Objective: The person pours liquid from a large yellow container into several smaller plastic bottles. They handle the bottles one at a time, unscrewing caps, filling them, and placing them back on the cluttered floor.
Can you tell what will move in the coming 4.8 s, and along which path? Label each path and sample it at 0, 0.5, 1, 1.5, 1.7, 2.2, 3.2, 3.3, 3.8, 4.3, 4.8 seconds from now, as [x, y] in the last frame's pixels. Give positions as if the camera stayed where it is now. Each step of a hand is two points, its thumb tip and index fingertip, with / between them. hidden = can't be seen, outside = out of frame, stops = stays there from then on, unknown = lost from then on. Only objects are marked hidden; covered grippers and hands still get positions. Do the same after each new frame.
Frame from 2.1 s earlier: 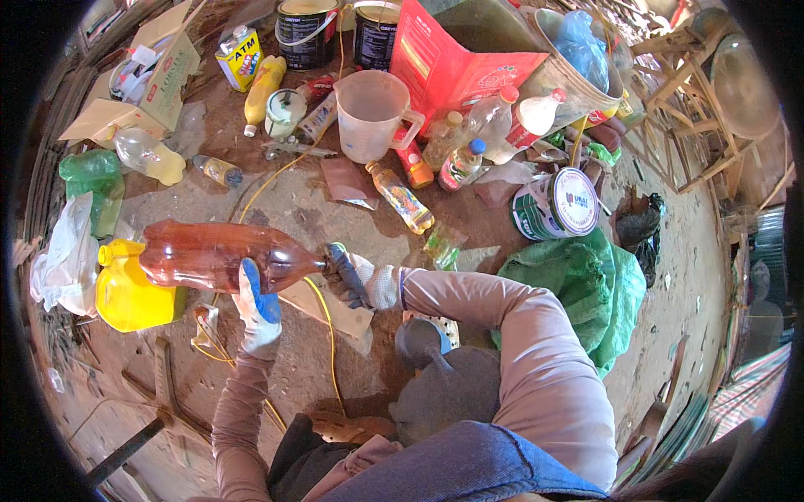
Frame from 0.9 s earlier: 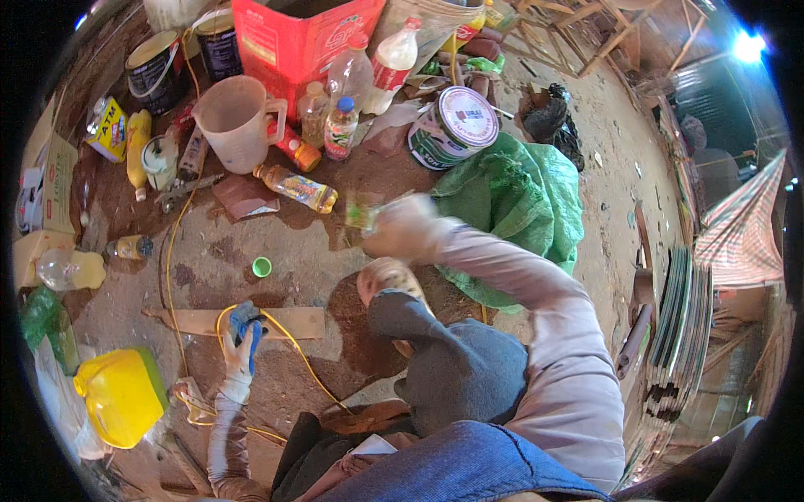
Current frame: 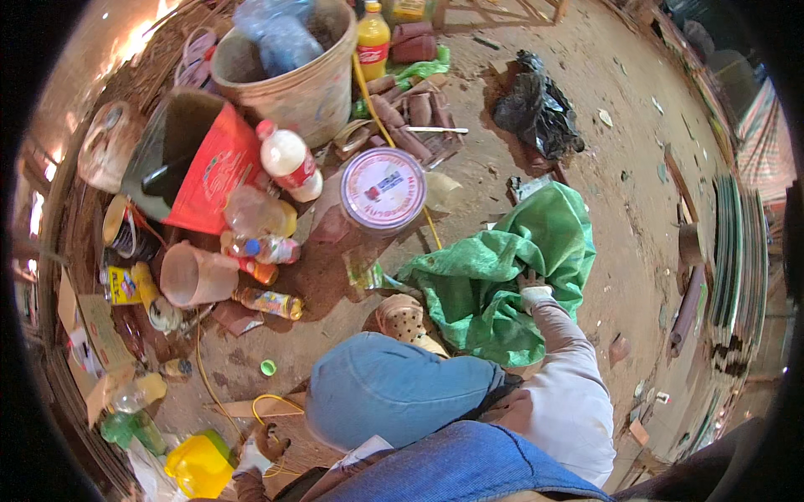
green woven sack: [502, 279] [489, 266] [489, 266] [489, 266] [489, 266] [489, 266] [489, 266] [489, 266] [489, 266] [489, 266] [510, 308]
blue plastic bag: [279, 33] [279, 33] [279, 33] [346, 73] [348, 71] outside [493, 163] [493, 163] [493, 163] [493, 163] [606, 296]
large dirty white bucket: [289, 73] [289, 73] [314, 68] [323, 71] [320, 71] [312, 72] [348, 73] [343, 76] [321, 54] [307, 50] [292, 47]
left hand: [291, 445]/[272, 426] [301, 300]/[290, 264] [340, 144]/[338, 140] [342, 149]/[339, 153] [340, 145]/[334, 146] [337, 144]/[335, 148] [404, 154]/[397, 158] [393, 143]/[388, 147] [314, 281]/[315, 254] [295, 474]/[289, 462] [290, 455]/[289, 451]
right hand: [516, 294]/[519, 274] [457, 136]/[455, 111] [384, 119]/[367, 101] [350, 113]/[314, 88] [333, 82]/[334, 78] outside [433, 80]/[440, 65] [430, 73]/[437, 57] [386, 37]/[390, 27] [508, 222]/[516, 169] [532, 330]/[546, 307]

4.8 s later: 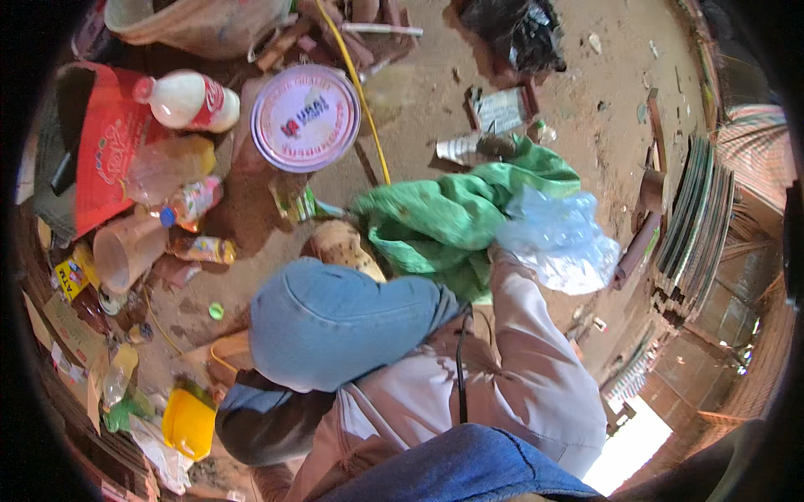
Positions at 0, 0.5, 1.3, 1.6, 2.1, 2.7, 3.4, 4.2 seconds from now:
green woven sack: [455, 223] [487, 235] [475, 223] [470, 218] stops
blue plastic bag: [559, 238] [581, 241] stops
left hand: [260, 397]/[258, 391] [223, 313]/[215, 305] [274, 453]/[264, 444] [299, 462]/[290, 453] [412, 421]/[400, 412] [354, 494]/[343, 465] [265, 472]/[277, 459] [201, 354]/[218, 337]
right hand: [477, 243]/[492, 220] [501, 263]/[509, 264] [342, 315]/[313, 327] [343, 329]/[318, 335] [440, 388]/[432, 376] [523, 454]/[512, 438] [574, 389]/[564, 384] [691, 307]/[682, 315]

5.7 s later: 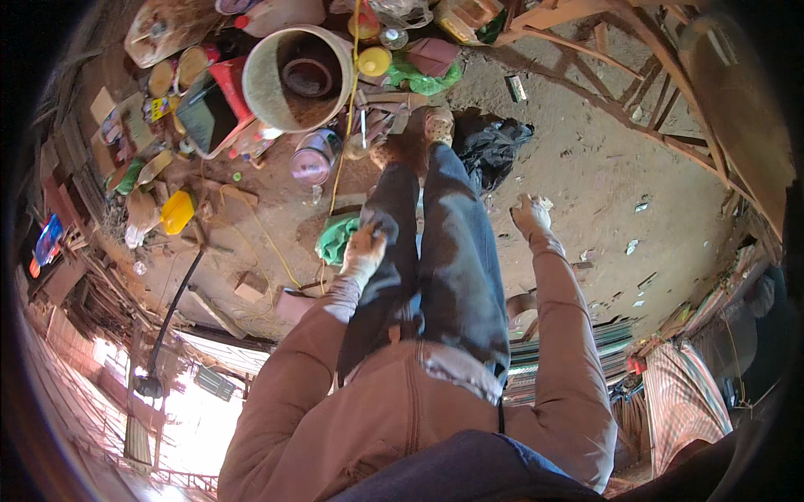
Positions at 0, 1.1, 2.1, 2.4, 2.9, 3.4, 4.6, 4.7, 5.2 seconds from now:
black plastic bag: [487, 147] [471, 183] [451, 160] stops
yellow-filled cola bottle with yellow cap: [373, 61] [373, 61] [383, 75] [403, 79] [379, 64] stops
clear bottle with yellow label: [393, 38] [393, 38] [393, 38] [393, 38] [393, 38] [394, 33] [412, 103] [411, 104] [381, 123]
left hand: [383, 237]/[377, 227] [400, 251]/[403, 240] [416, 236]/[411, 233] [417, 235]/[412, 233] [417, 235]/[411, 233] [416, 234]/[412, 232] [418, 225]/[412, 219] [419, 223]/[413, 216] [406, 193]/[382, 173]
right hand: [512, 208]/[522, 197] [469, 225]/[474, 224] [393, 103]/[404, 89] [421, 111]/[421, 112] [384, 70]/[400, 62] [404, 44]/[420, 34] [456, 113]/[465, 115] [463, 118]/[469, 120] [423, 133]/[436, 129]

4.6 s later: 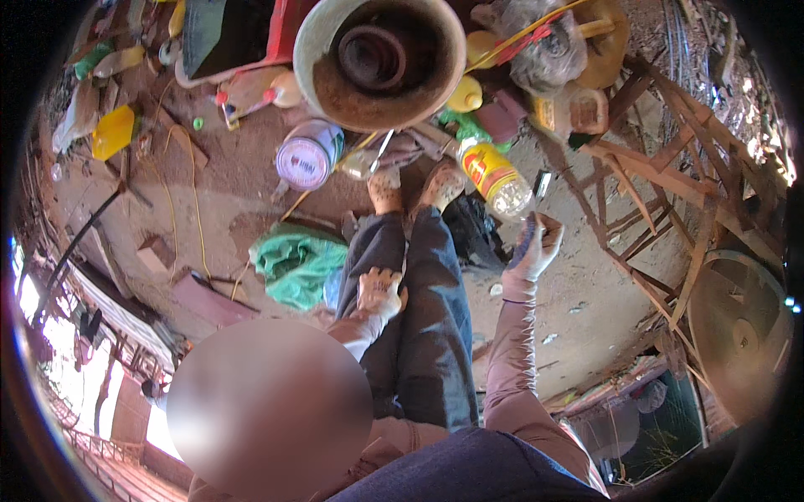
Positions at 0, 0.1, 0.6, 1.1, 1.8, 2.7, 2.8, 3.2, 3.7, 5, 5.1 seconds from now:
yellow-filled cola bottle with yellow cap: [464, 94] [464, 94] [464, 94] [464, 94] [467, 95] [461, 195] [450, 197] [380, 77] outside outside outside
clear bottle with yellow label: [495, 178] [496, 180] [484, 195] [428, 249] [419, 259] [412, 229] [405, 236] [396, 265] [395, 287] [368, 267] [370, 270]
yellow-filled cola bottle with red cap: [481, 49] [481, 49] [481, 49] [481, 49] [481, 49] [481, 49] [481, 49] [481, 49] [481, 49] [517, 64] [504, 73]
left hand: [404, 290]/[397, 279] [406, 288]/[399, 276] [418, 259]/[398, 223] [467, 275]/[465, 238] [442, 249]/[432, 244] [432, 226]/[418, 207] [423, 231]/[411, 210] [411, 250]/[397, 233] [397, 277]/[388, 268] [379, 271]/[370, 260] [381, 275]/[372, 263]
right hand: [532, 215]/[537, 220] [542, 228]/[544, 231] [524, 237]/[534, 237] [446, 288]/[459, 266] [475, 92]/[497, 77] [476, 218]/[489, 214] [474, 224]/[486, 220] [432, 110]/[446, 99] outside [508, 68]/[519, 59] [503, 83]/[513, 78]

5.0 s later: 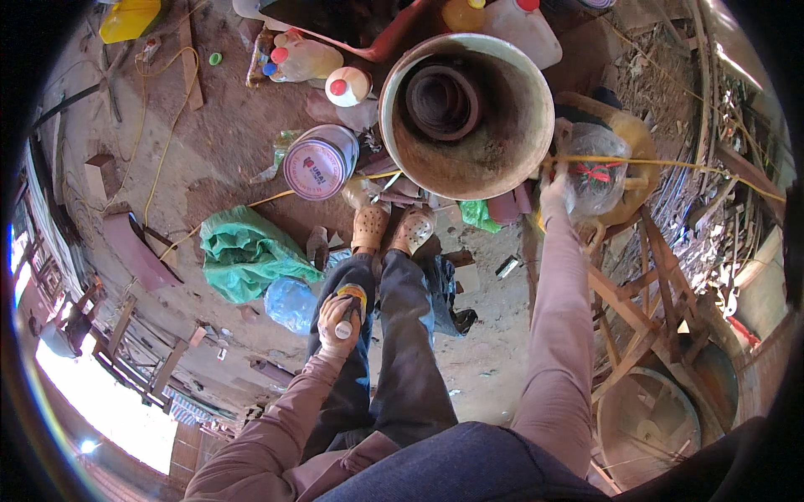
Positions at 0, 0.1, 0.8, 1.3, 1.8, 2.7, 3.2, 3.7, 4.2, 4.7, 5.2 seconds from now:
clear bottle with yellow label: [348, 307] [348, 310] [357, 314] [372, 313] [371, 308] [334, 302] [305, 326] [312, 356] [279, 355] [184, 283] [119, 169]
yellow-filled cola bottle with red cap: [550, 169] [537, 173] [554, 11] outside [468, 4] [468, 4] [468, 4] [468, 4] [468, 4] [468, 4] hidden
white jerrycan with red cap: [523, 30] [523, 30] [523, 30] [523, 30] [537, 42] [689, 17] [654, 19] [575, 68] [594, 52] stops
left hand: [355, 313]/[351, 300] [355, 316]/[351, 304] [369, 320]/[364, 309] [382, 326]/[376, 314] [378, 318]/[370, 305] [330, 305]/[323, 296] [288, 324]/[281, 317] [289, 362]/[282, 356] [252, 362]/[248, 356] [167, 282]/[168, 278] [114, 165]/[112, 160]
right hand: [540, 168]/[551, 164] [530, 180]/[540, 179] [664, 51]/[672, 49] outside [556, 51]/[578, 43] unknown

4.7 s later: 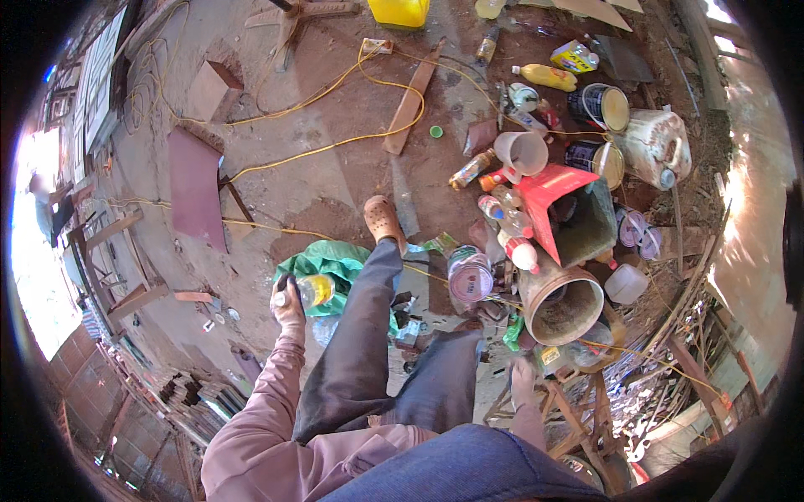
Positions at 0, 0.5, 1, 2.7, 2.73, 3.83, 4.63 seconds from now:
clear bottle with yellow label: [310, 291] [325, 156] [452, 94] [452, 68] [451, 69] [563, 81] [568, 103]
small white labelled bottle: [530, 123] [530, 123] [530, 123] [530, 123] [530, 123] [530, 123] [546, 122]
left hand: [290, 279]/[287, 273] [321, 144]/[317, 134] [459, 92]/[463, 80] [451, 90]/[455, 64] [450, 89]/[454, 63] [572, 86]/[581, 67] [553, 84]/[565, 72]
right hand: [515, 364]/[511, 364] [283, 338]/[291, 318] [325, 193]/[327, 189] [439, 70]/[459, 70] [437, 70]/[457, 69] [539, 153]/[545, 146] [566, 121]/[573, 128]

